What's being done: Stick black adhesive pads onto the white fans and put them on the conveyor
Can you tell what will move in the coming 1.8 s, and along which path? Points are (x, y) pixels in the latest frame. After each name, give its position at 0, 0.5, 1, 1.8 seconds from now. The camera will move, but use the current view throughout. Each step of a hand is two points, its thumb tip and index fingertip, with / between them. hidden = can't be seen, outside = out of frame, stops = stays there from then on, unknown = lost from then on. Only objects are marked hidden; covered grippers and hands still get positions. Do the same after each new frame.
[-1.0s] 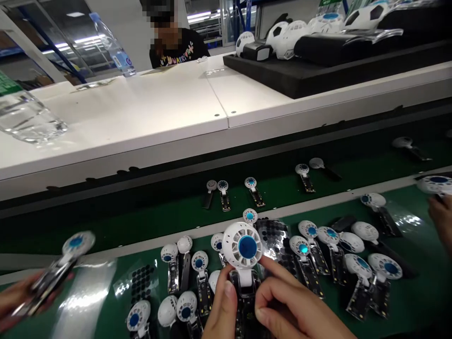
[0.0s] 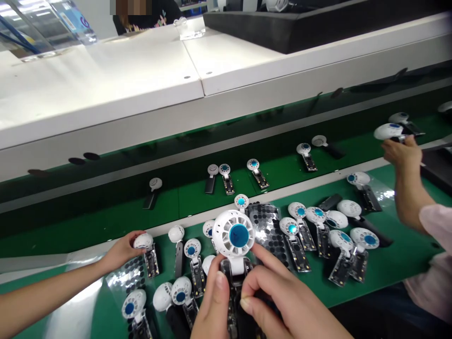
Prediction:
white fan with blue center: (236, 260) (236, 263) (231, 255) (200, 182)
left hand: (147, 247)/(147, 233) (121, 273)/(125, 261) (233, 275)/(219, 247) (209, 184)/(205, 181)

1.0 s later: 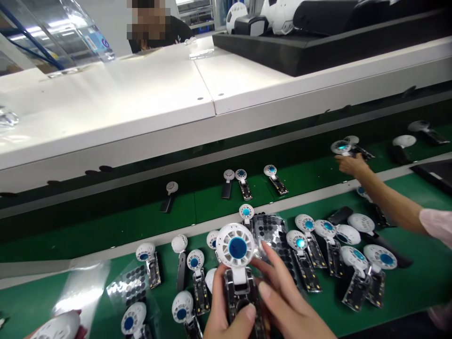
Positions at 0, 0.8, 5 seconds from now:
white fan with blue center: (238, 272) (206, 190) (261, 163)
left hand: (242, 296)/(225, 262) (214, 193)/(210, 189) unknown
right hand: (266, 276)/(265, 244) (270, 241)/(263, 234) (279, 251)/(272, 242)

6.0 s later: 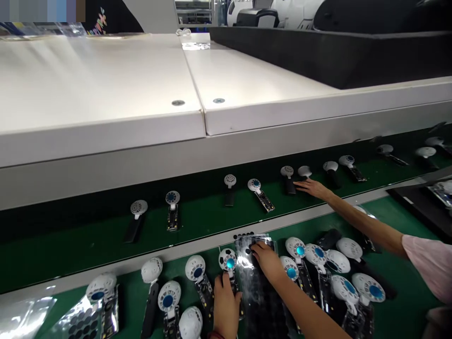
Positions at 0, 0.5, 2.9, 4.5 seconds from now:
soccer-pattern fan with blue center: (229, 268) (231, 275) hidden (137, 257)
white fan with blue center: (191, 324) (191, 324) (191, 324) (206, 291)
left hand: (233, 292)/(228, 274) (238, 288)/(232, 285) unknown
right hand: (252, 252)/(251, 248) (252, 253)/(251, 249) (269, 301)/(258, 289) (249, 257)/(246, 252)

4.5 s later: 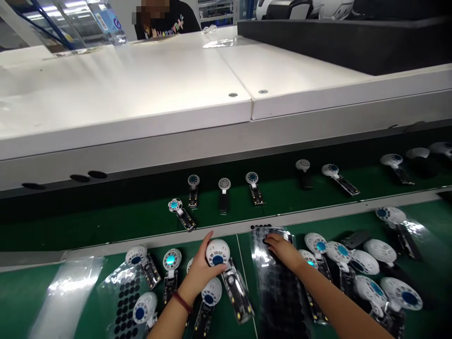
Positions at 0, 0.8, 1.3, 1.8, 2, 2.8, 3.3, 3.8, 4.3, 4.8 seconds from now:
white fan with blue center: (225, 268) (230, 293) (239, 334) outside outside outside outside (196, 251) (200, 199) (214, 205)
right hand: (266, 246)/(263, 241) (265, 250)/(264, 249) (253, 336)/outside outside outside outside outside/(251, 319) (275, 267)/(274, 263) (273, 254)/(271, 248) (278, 258)/(274, 252)

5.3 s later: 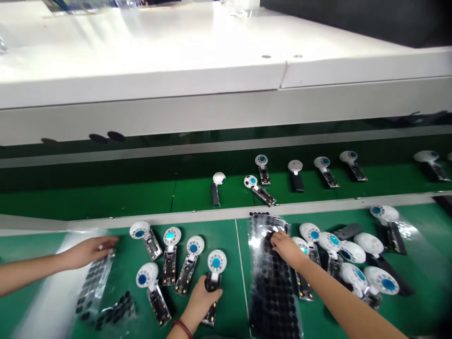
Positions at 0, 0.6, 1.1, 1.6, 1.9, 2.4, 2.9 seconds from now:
white fan with blue center: (215, 275) (246, 268) (251, 271) (251, 275) (250, 276) (249, 277) (246, 275)
left hand: (220, 285)/(214, 282) (253, 306)/(232, 256) (266, 329)/(236, 262) (265, 338)/(234, 266) (263, 336)/(231, 269) (263, 333)/(233, 268) (259, 327)/(229, 271)
right hand: (268, 245)/(267, 242) (248, 277)/(248, 278) (259, 303)/(257, 317) (266, 306)/(261, 318) (261, 313)/(255, 326) (260, 314)/(253, 323) (257, 307)/(252, 319)

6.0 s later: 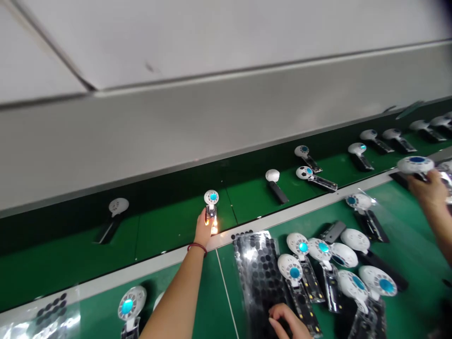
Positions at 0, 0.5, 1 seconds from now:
white fan with blue center: (211, 205) (221, 203) (223, 248)
left hand: (212, 215)/(208, 208) (221, 209)/(218, 204) (171, 315)/(165, 316)

